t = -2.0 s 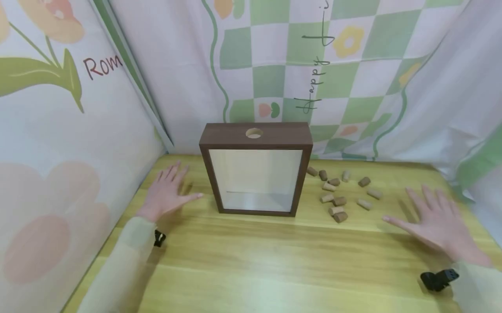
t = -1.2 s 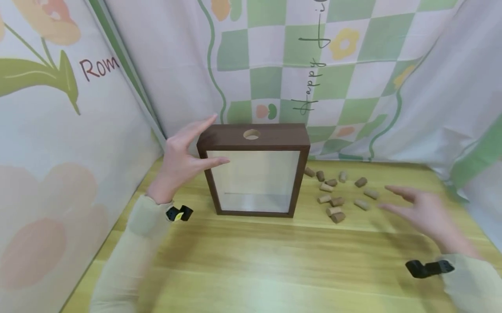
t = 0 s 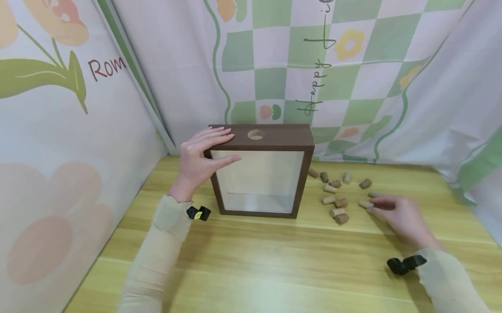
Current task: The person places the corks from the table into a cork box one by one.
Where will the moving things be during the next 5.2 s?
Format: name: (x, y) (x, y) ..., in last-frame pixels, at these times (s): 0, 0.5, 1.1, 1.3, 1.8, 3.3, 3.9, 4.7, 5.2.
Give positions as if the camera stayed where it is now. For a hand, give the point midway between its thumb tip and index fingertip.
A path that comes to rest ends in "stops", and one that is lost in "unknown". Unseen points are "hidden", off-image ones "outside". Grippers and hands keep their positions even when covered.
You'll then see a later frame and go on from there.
pale cork: (366, 204) (363, 185) (340, 139) (330, 124) (282, 113) (272, 200) stops
right hand: (378, 204) (377, 185) (356, 140) (347, 124) (300, 112) (292, 122) (351, 140) (356, 211) (352, 216)

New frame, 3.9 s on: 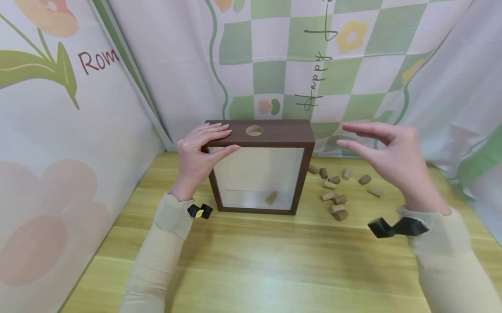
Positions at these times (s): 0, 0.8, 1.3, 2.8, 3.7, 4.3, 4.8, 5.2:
brown cork: (341, 215) (341, 215) (341, 216) (345, 209) (356, 164) (323, 134) (274, 121) (259, 122)
right hand: (352, 137) (356, 208) (352, 213) (358, 210) (374, 166) (343, 140) (292, 121) (274, 122)

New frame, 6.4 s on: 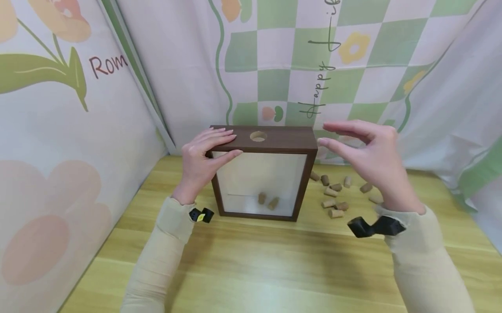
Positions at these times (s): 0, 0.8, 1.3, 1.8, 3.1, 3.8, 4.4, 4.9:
pale cork: (336, 213) (336, 213) (336, 213) (337, 213) (341, 206) (348, 183) (344, 149) (308, 131)
right hand: (333, 135) (356, 185) (351, 209) (349, 211) (353, 206) (362, 184) (363, 153) (327, 134)

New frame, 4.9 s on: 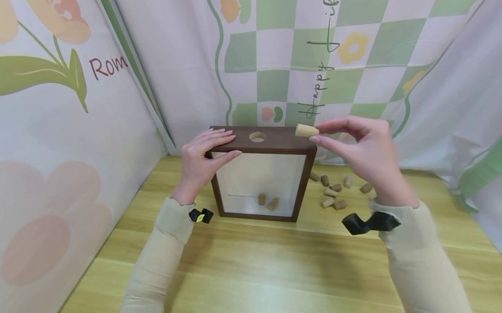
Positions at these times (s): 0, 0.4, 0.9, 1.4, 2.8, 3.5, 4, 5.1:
pale cork: (307, 131) (282, 123) (265, 127) (258, 204) stops
right hand: (326, 135) (301, 125) (282, 125) (276, 128) (353, 157) (352, 195) (351, 202) (352, 203)

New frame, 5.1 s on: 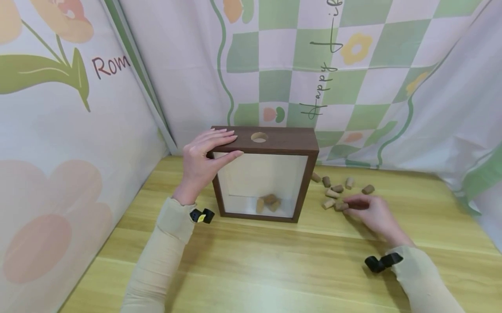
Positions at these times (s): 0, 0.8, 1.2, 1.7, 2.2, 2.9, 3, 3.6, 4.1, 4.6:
brown cork: (341, 206) (348, 176) (353, 151) (333, 132) (297, 121) (264, 128) (263, 130) (242, 201) stops
right hand: (353, 204) (362, 177) (368, 152) (349, 132) (315, 121) (279, 126) (278, 129) (289, 129) (329, 131) (354, 146)

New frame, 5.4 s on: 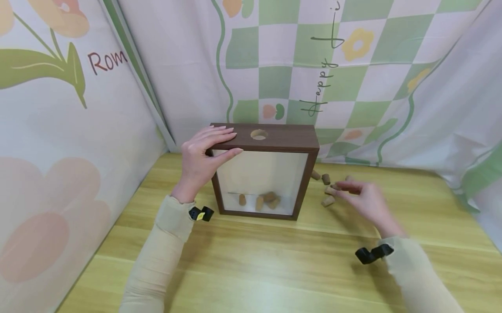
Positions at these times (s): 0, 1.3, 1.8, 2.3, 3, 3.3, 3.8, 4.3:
pale cork: (329, 201) (326, 201) (325, 199) (325, 175) (335, 136) (328, 126) (301, 116) (274, 118)
right hand: (344, 188) (338, 198) (338, 196) (339, 176) (350, 139) (344, 128) (319, 119) (292, 121)

